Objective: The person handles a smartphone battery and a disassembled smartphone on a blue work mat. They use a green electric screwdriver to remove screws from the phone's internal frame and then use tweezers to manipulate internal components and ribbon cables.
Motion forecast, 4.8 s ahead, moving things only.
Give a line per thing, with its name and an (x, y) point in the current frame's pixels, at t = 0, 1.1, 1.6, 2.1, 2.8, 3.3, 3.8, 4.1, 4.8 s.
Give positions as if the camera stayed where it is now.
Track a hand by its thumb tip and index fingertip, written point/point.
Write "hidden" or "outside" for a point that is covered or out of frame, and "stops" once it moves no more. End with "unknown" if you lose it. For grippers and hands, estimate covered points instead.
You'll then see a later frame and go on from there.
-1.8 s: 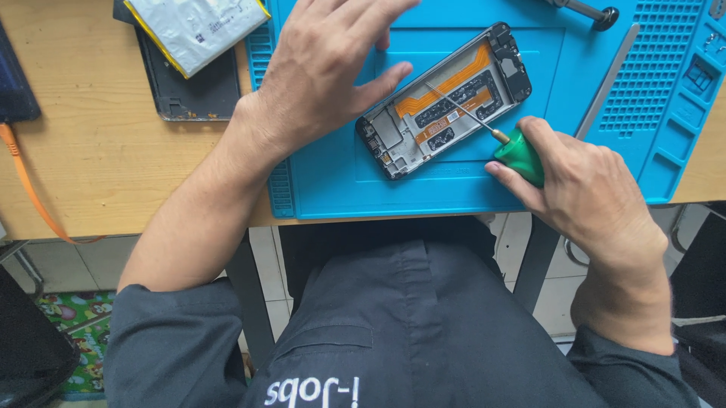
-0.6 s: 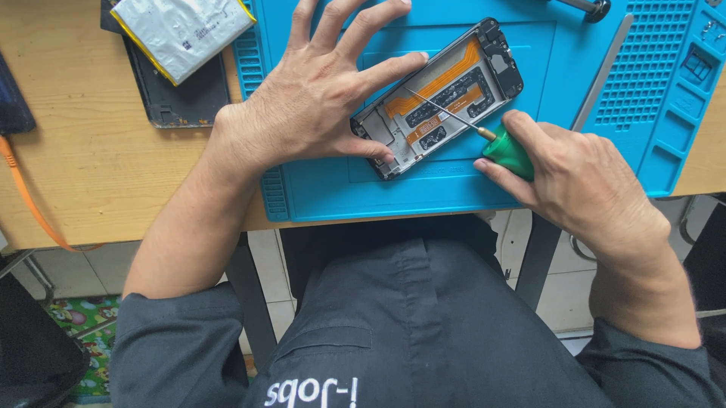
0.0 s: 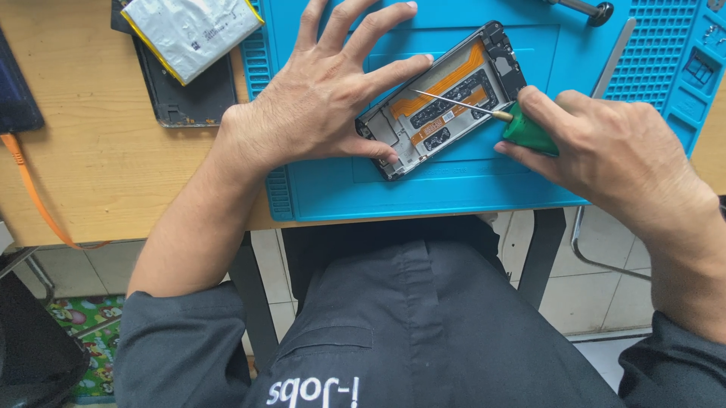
green electric screwdriver: (529, 129) (532, 125) (539, 131) (561, 119) (545, 123) (536, 125) (573, 118) (579, 116) (567, 128)
right hand: (505, 154)/(535, 108) (510, 147)/(536, 98) (516, 148)/(553, 113) (533, 139)/(571, 98) (523, 144)/(554, 99) (514, 145)/(547, 103) (540, 140)/(583, 101) (545, 142)/(589, 102) (536, 149)/(578, 115)

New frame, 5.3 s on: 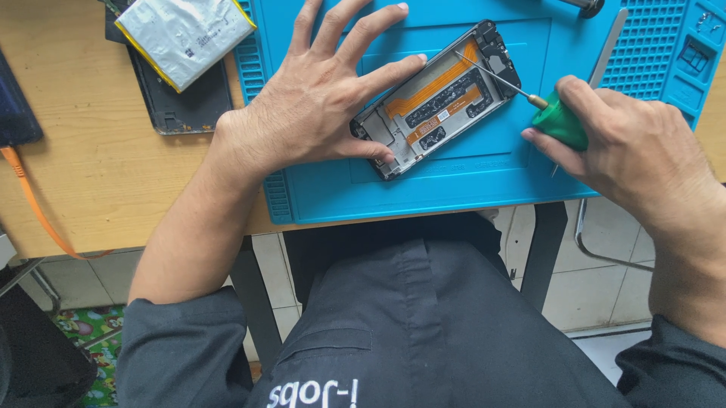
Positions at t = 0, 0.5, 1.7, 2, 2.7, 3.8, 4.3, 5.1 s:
green electric screwdriver: (560, 122) (570, 114) (563, 137) (547, 142) (569, 127) (565, 103) (561, 107) (516, 137)
left hand: (392, 165)/(425, 56) (392, 165)/(427, 56) (392, 165)/(427, 57) (394, 165)/(426, 57) (396, 166)/(427, 57) (394, 167)/(426, 57) (393, 167)/(427, 57) (416, 198)/(370, 127)
right hand: (530, 142)/(569, 107) (536, 135)/(578, 98) (530, 148)/(580, 126) (516, 151)/(565, 133) (531, 145)/(576, 113) (537, 128)/(563, 81) (535, 135)/(557, 82) (492, 159)/(492, 122)

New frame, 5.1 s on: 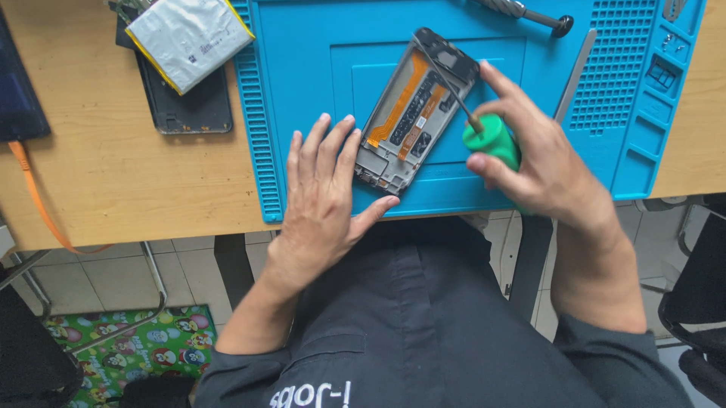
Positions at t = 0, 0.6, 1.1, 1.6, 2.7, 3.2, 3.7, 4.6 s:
disassembled smartphone frame with orange ribbon cables: (414, 112) (434, 123) stops
green electric screwdriver: (492, 142) (485, 144) (513, 197) (510, 204) (520, 202) (517, 203) stops
left hand: (401, 199)/(358, 130) (423, 229)/(417, 181) (367, 163)/(392, 74) (386, 151)/(399, 58) (389, 152)/(400, 58) (390, 152)/(401, 58) (389, 152)/(401, 59) (392, 150)/(411, 85)
right hand: (469, 161)/(471, 128) (455, 182)/(462, 112) (488, 218)/(521, 187) (486, 224)/(517, 190) (498, 224)/(525, 185) (495, 226)/(524, 188) (494, 222)/(525, 190) (488, 226)/(510, 177)

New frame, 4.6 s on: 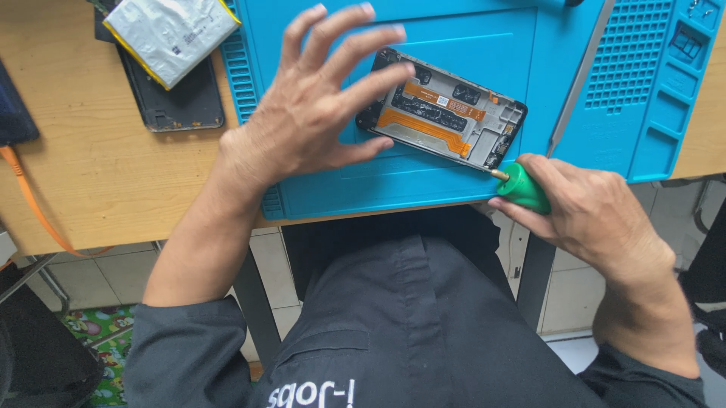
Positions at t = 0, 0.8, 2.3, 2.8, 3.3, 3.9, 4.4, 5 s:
green electric screwdriver: (523, 188) (463, 231) (383, 264) (406, 248) (545, 181) (576, 125) (645, 112) (581, 135)
left hand: (392, 141)/(410, 70) (393, 249)/(392, 237) (113, 327)/(118, 334) (217, 162)/(220, 152) (196, 241)/(200, 240) (376, 135)/(384, 127) (369, 130)/(382, 132) (385, 129)/(379, 122)
right hand: (497, 216)/(520, 163) (438, 257)/(445, 215) (374, 274)/(367, 244) (393, 264)/(393, 228) (513, 209)/(541, 151) (535, 152)/(564, 104) (601, 138)/(627, 86) (541, 161)/(571, 110)

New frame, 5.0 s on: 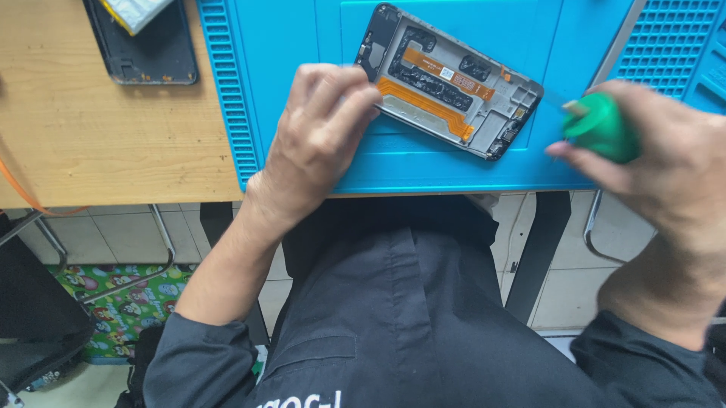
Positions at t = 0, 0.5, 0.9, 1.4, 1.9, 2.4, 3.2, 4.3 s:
green electric screwdriver: (602, 127) (526, 105) (532, 74) (513, 72) (510, 75) (517, 70) (525, 74) (527, 69)
left hand: (378, 99)/(372, 90) (379, 97)/(365, 43) (376, 99)/(362, 48) (375, 104)/(363, 51) stops
right hand: (552, 153)/(595, 97) (511, 135)/(537, 71) (531, 111)/(545, 46) (523, 113)/(532, 49) (526, 118)/(528, 52) (534, 102)/(543, 43) (539, 116)/(544, 44) (543, 108)/(542, 38)

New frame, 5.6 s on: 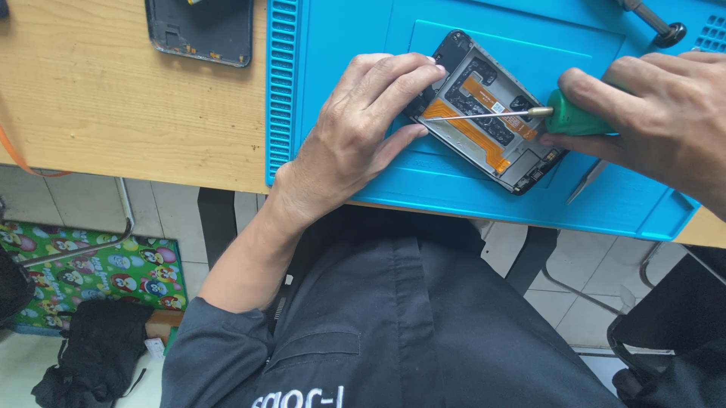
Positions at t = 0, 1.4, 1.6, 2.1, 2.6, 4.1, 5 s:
disassembled smartphone frame with orange ribbon cables: (488, 113) (503, 133) (476, 122) (473, 127) (468, 133) (509, 102) (509, 102)
green electric screwdriver: (577, 117) outside outside stops
metal tweezers: (592, 173) (592, 173) (592, 173) (650, 133) outside (598, 104) (584, 108)
left hand: (430, 124)/(436, 71) (438, 149)/(524, 53) (414, 122)/(504, 55) (420, 84)/(532, 62) (411, 119)/(502, 31) (478, 96)/outside (484, 92)/outside
right hand: (557, 152)/(572, 89) outside (640, 125)/(687, 133) (627, 133)/(642, 148) outside (520, 98)/(515, 74) (515, 96)/(514, 68)

